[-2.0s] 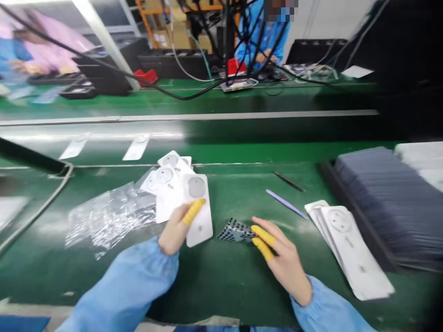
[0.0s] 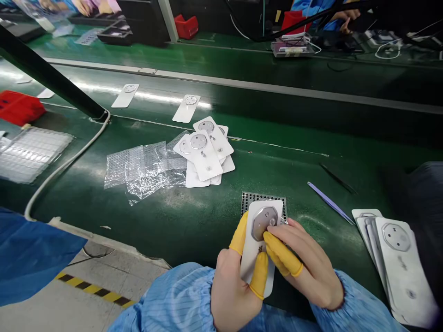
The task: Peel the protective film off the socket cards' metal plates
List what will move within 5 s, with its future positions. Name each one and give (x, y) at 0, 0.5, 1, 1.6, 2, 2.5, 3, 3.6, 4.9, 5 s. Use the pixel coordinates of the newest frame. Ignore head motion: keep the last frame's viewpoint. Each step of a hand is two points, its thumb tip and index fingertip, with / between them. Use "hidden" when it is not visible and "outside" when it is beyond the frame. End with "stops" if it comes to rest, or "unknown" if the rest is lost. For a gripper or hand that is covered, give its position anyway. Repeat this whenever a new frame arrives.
white card with round metal plate: (261, 247) (261, 244) (213, 216) (248, 249) (248, 249) (214, 233) (260, 261) (258, 259) (265, 254) (263, 252)
left hand: (268, 264)/(250, 219) (268, 264)/(246, 222) (220, 209)/(200, 184) (264, 229)/(262, 233) (261, 236)/(264, 241) (221, 219)/(216, 199) (265, 258)/(266, 257) (255, 258)/(253, 267) (269, 229)/(265, 217) (267, 226)/(264, 215)
right hand: (282, 257)/(265, 243) (274, 262)/(266, 236) (278, 226)/(278, 206) (273, 232)/(267, 222) (269, 238)/(260, 230) (271, 224)/(268, 223) (286, 250)/(269, 236) (273, 264)/(259, 250) (316, 235)/(295, 233) (311, 234)/(297, 225)

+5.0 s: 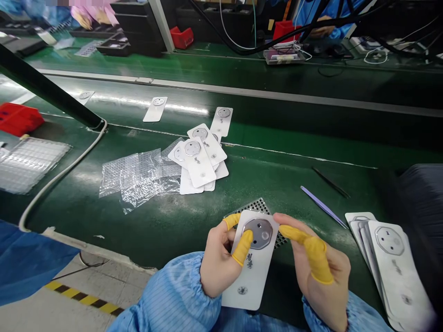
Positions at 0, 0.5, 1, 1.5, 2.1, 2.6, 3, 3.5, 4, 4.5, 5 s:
white card with round metal plate: (250, 260) (259, 273) (261, 265) (266, 270) (263, 284) (260, 270) (256, 272) (254, 271) (249, 260) (211, 243) (209, 236)
left hand: (256, 233)/(255, 221) (256, 235)/(265, 224) (264, 239)/(268, 227) (275, 257)/(281, 239) (268, 268)/(274, 273) (268, 258)/(277, 243) (267, 251)/(271, 240) (255, 248)/(259, 246) unknown
right hand: (298, 241)/(283, 232) (279, 236)/(284, 208) (280, 241)/(290, 210) (274, 243)/(283, 212) (271, 251)/(266, 228) (273, 254)/(276, 236) (269, 252)/(261, 235) (262, 252)/(251, 237) (261, 235)/(257, 225) (269, 243)/(265, 235) (260, 248)/(263, 235)

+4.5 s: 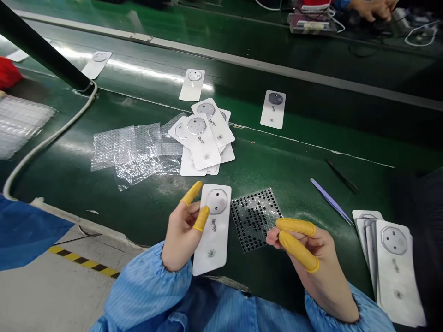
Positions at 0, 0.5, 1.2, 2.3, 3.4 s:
left hand: (215, 206)/(202, 185) (249, 241)/(259, 232) (261, 248)/(267, 249) (272, 244)/(280, 247) (285, 236)/(287, 238)
right hand: (282, 237)/(279, 229) (269, 241)/(277, 229) (267, 259)/(261, 252) (270, 244)/(280, 235) (339, 248)/(317, 237)

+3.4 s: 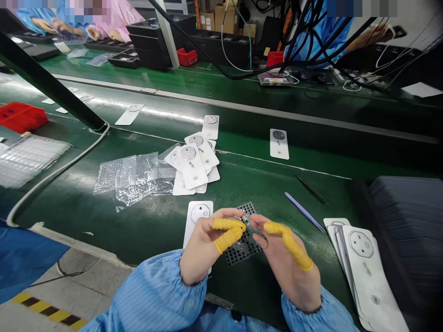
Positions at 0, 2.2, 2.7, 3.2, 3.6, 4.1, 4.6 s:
white card with round metal plate: (197, 234) (197, 234) (197, 234) (197, 234) (187, 229) (189, 251) (260, 287)
white card with round metal plate: (279, 144) (297, 150) (230, 139) (183, 160) stops
left hand: (247, 231)/(248, 233) (303, 134)/(300, 129) (237, 119)/(232, 105) (198, 195)/(185, 184) (193, 227)/(186, 213) (196, 240)/(192, 224) (264, 279)/(261, 286)

